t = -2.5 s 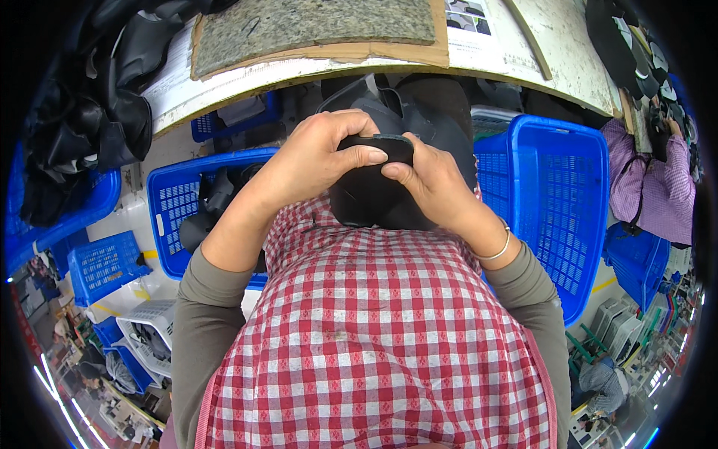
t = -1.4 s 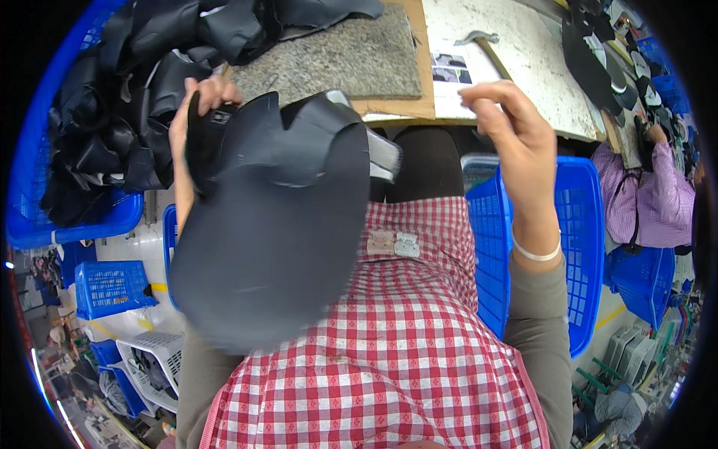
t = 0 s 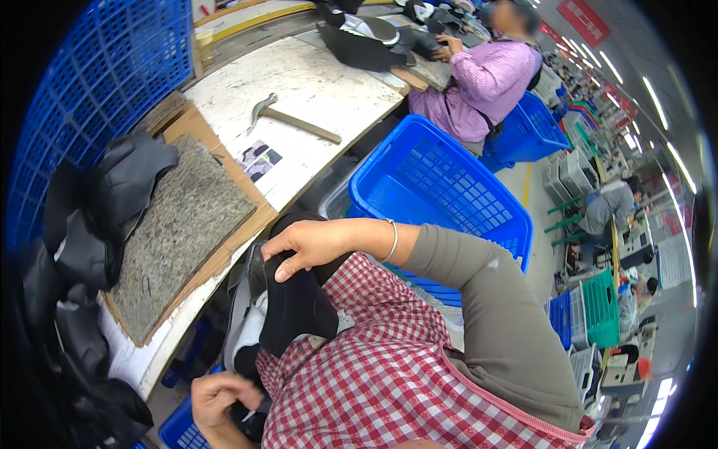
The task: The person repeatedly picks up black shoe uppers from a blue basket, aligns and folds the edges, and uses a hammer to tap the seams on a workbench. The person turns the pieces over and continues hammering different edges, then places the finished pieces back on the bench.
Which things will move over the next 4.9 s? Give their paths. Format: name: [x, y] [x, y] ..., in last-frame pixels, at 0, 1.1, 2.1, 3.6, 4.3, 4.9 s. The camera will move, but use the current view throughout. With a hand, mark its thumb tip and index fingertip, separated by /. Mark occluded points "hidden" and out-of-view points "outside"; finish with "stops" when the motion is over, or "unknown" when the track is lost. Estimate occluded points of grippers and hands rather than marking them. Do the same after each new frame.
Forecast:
black leather shoe upper: [283, 305] [250, 333] [245, 318] [258, 318] [257, 341] [260, 329]
left hand: [229, 383]/[237, 373] [263, 351]/[257, 347] [265, 341]/[260, 328] [266, 339]/[266, 331] [270, 371]/[264, 365] [280, 349]/[275, 329]
right hand: [280, 283]/[271, 270] [309, 313]/[296, 311] [272, 301]/[260, 299] [306, 305]/[294, 294] [320, 334]/[289, 329] [325, 312]/[308, 308]

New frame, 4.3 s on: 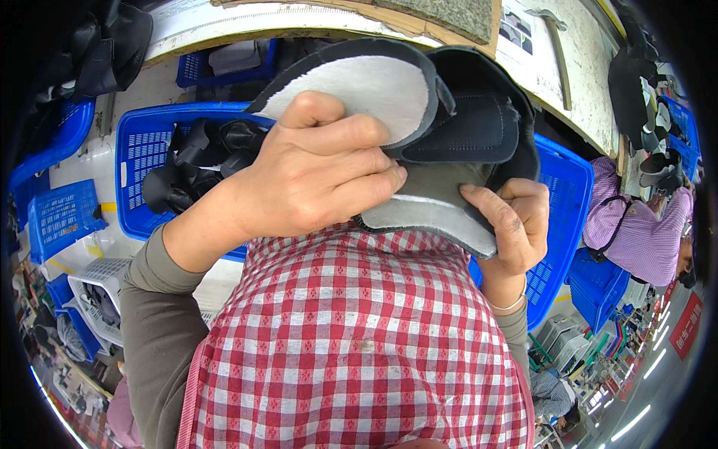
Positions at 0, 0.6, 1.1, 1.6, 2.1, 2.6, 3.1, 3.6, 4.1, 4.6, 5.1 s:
black leather shoe upper: [409, 140] [400, 131] [410, 128] [412, 143] [394, 153] [384, 158] [407, 130] [389, 139] [401, 159] [398, 139] [402, 144]
left hand: [374, 183]/[386, 172] [398, 174]/[434, 156] [406, 61]/[434, 22] [435, 144]/[445, 142] [431, 145]/[438, 126] [439, 141]/[450, 128] [372, 183]/[402, 132] [360, 181]/[387, 172] [386, 138]/[393, 125] [396, 114]/[401, 108] [394, 117]/[403, 115]
right hand: [464, 219]/[466, 180] [458, 199]/[462, 179] [445, 168]/[440, 156] [406, 187]/[407, 187] [397, 193]/[398, 189] [380, 205]/[380, 200] [373, 172]/[369, 167] [401, 136]/[411, 133] [424, 165]/[420, 146] [418, 157]/[417, 150] [424, 138]/[437, 127]

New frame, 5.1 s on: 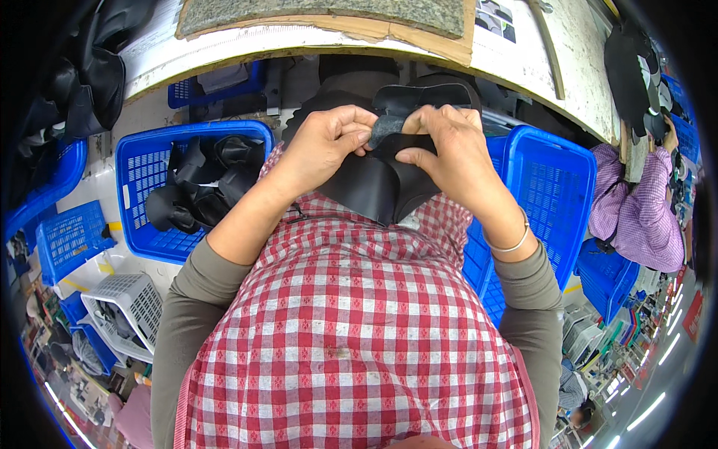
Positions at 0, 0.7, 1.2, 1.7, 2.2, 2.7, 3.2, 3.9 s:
left hand: [370, 130]/[381, 126] [376, 132]/[384, 128] [374, 154]/[370, 147] [402, 162]/[406, 152] [407, 135]/[411, 136] [412, 127]/[418, 115] stops
right hand: [403, 149]/[415, 136] [401, 137]/[417, 126] [425, 145]/[442, 121] [418, 157]/[431, 129] [440, 144]/[455, 137] [435, 150]/[462, 122] [435, 150]/[451, 123] [433, 153]/[450, 129]

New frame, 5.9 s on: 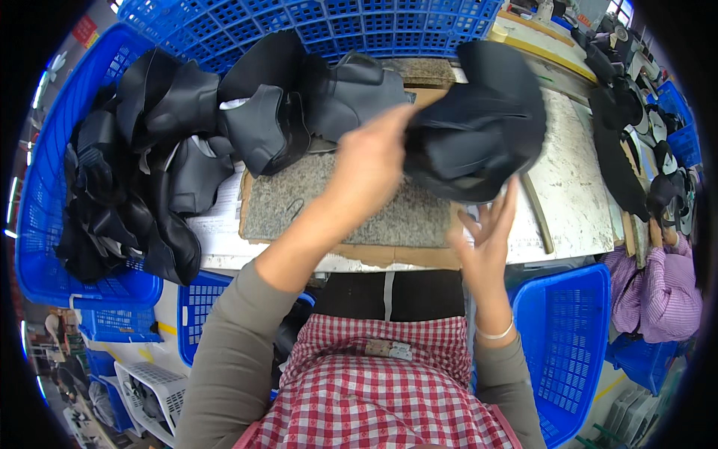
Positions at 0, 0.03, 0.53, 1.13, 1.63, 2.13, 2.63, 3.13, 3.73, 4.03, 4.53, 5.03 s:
black leather shoe upper: [477, 126] [495, 124] [498, 103] stops
black leather shoe upper: [353, 99] [353, 99] [396, 101] [397, 217] [368, 192] [423, 151] [466, 177] [440, 210] [417, 221] [409, 209] [393, 152] [381, 214]
left hand: [391, 144]/[399, 117] [417, 146]/[424, 122] [353, 110]/[353, 86] [369, 270]/[384, 259] [349, 251]/[363, 243] [351, 220]/[380, 208] [399, 222]/[420, 212] [414, 254]/[421, 239] [394, 269]/[400, 256] [382, 269]/[401, 256] [423, 339]/[444, 322] [398, 286]/[398, 280]
right hand: [461, 222]/[505, 176] [474, 201]/[514, 164] [498, 189]/[508, 171] [477, 250]/[445, 259] [451, 255]/[444, 203] [432, 213]/[428, 194] [469, 229]/[469, 216] [462, 253]/[460, 244] [452, 270]/[446, 259] [453, 274]/[439, 252] [466, 169]/[456, 144] [434, 237]/[412, 221]

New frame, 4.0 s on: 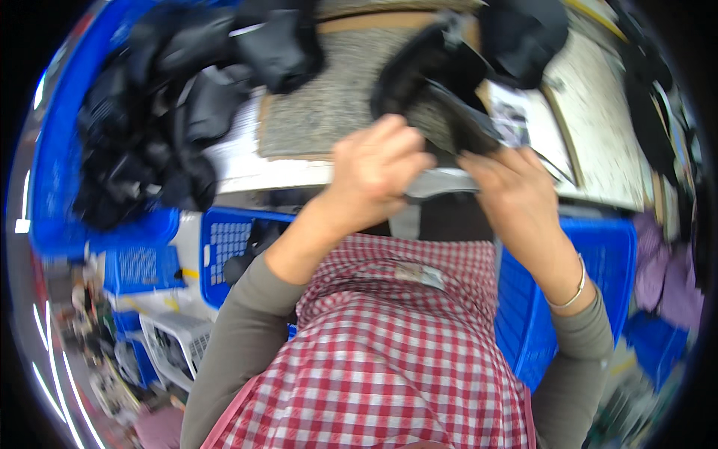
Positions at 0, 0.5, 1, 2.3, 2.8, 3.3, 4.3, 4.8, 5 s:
black leather shoe upper: [435, 107] [421, 60] [410, 121] [408, 111] [417, 232] [429, 239] stops
left hand: [406, 173]/[427, 154] [450, 257]/[474, 239] [424, 195]/[424, 188] [350, 139]/[353, 152] [373, 250]/[379, 258] [387, 260]/[382, 244] [416, 266]/[424, 259] [417, 264]/[430, 257] [417, 260]/[430, 253]
right hand: [484, 184]/[469, 155] [495, 77]/[484, 55] [464, 153]/[440, 135] [447, 133]/[450, 129] [418, 289]/[425, 291] [436, 293]/[440, 293] [429, 273]/[443, 275] [427, 270]/[440, 270] [429, 267]/[442, 268]

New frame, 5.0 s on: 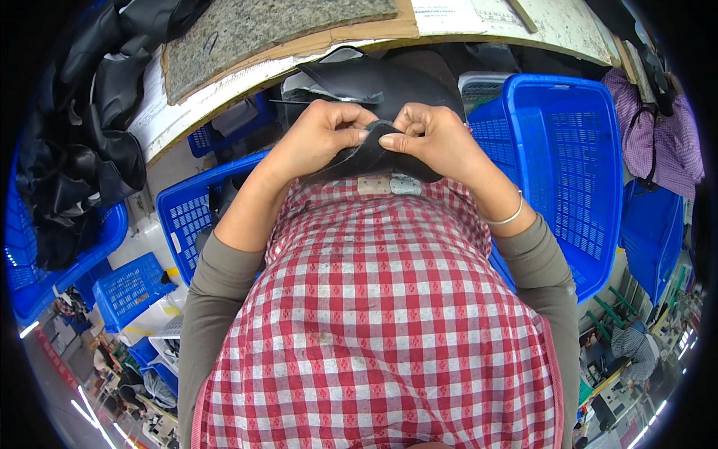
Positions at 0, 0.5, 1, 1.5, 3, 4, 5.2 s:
black leather shoe upper: [376, 118] [377, 118] [377, 115] [334, 152] [372, 144] [384, 159] [397, 141]
left hand: [367, 139]/[380, 128] [368, 137]/[379, 127] [375, 137]/[378, 134] [327, 108]/[324, 109] [352, 135]/[342, 112] [343, 136]/[338, 134] [348, 121]/[326, 121]
right hand: [383, 142]/[401, 140] [381, 142]/[397, 140] [385, 143]/[392, 145] [352, 132]/[372, 117] [361, 147]/[380, 118] [370, 152]/[375, 130] [366, 150]/[380, 127]

